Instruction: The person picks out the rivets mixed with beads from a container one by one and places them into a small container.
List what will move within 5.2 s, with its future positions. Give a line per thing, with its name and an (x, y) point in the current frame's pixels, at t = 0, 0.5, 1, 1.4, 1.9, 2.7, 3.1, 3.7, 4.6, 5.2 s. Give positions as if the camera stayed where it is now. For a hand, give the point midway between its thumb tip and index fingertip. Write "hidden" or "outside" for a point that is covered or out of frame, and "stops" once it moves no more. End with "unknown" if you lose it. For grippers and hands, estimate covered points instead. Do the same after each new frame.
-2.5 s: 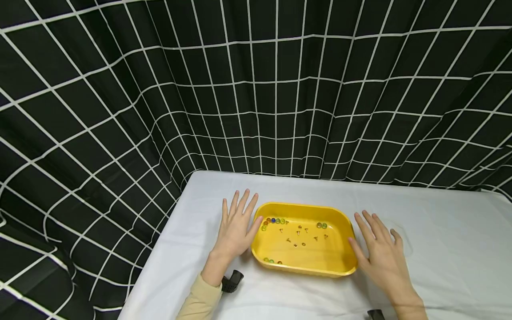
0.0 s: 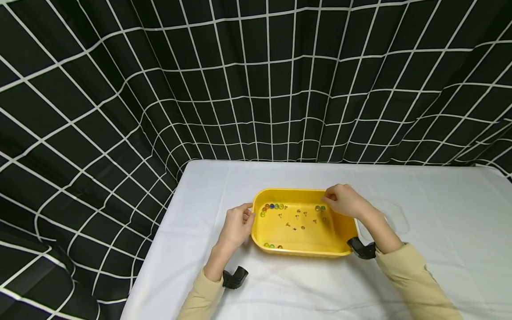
right hand: (328, 202) (328, 208) (325, 213) (325, 215) (327, 217) (330, 217) (327, 215) (326, 213) (343, 209) (351, 209)

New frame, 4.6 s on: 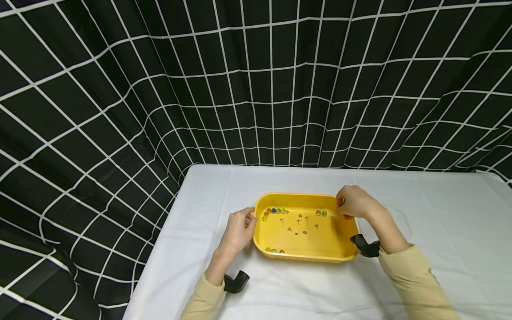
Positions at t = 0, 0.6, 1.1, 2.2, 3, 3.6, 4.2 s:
small metal rivet: hidden hidden (352, 213) (370, 215) (376, 219) hidden hidden
right hand: (344, 213) (352, 213) (360, 213) (378, 217) (384, 221) stops

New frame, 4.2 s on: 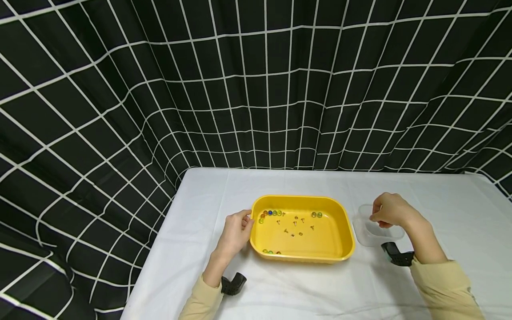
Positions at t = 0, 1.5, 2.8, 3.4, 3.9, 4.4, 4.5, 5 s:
right hand: (379, 221) (361, 213) (343, 212) (334, 215) (327, 217) (323, 219) (322, 219) (319, 224)

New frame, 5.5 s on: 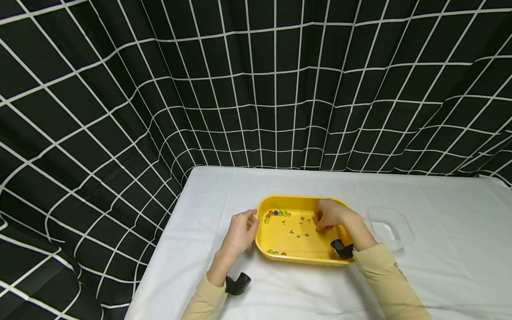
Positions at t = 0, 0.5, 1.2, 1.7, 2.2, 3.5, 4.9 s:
right hand: (323, 228) (323, 229) (322, 229) (322, 229) (323, 228) (330, 221) (349, 219)

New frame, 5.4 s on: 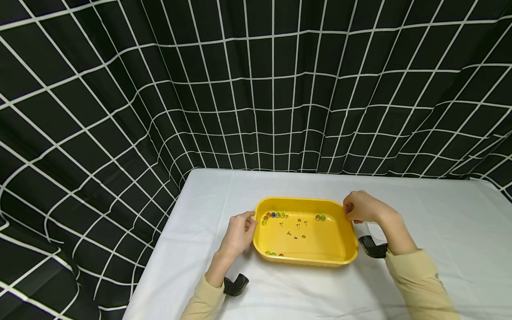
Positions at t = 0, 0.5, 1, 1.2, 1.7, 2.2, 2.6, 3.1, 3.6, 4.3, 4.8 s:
small metal rivet: hidden (353, 219) (361, 219) (363, 220) (368, 221) hidden hidden hidden hidden hidden hidden
right hand: (351, 219) (362, 220) (369, 221) (370, 221) (375, 223) (378, 223) (376, 222) (368, 219) (354, 216) (340, 217) (332, 218)

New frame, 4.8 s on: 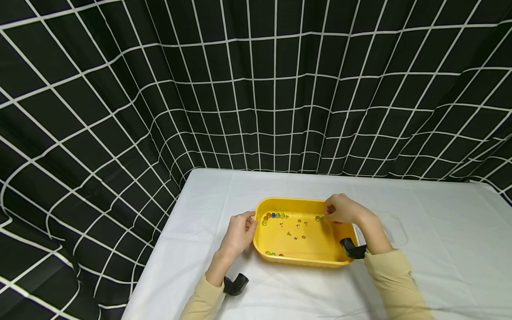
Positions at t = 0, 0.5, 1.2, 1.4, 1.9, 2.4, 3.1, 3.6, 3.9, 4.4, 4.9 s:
right hand: (332, 219) (324, 220) (317, 222) (315, 223) (311, 224) (311, 225) (313, 228) (313, 227) (314, 227) (318, 225) (321, 222)

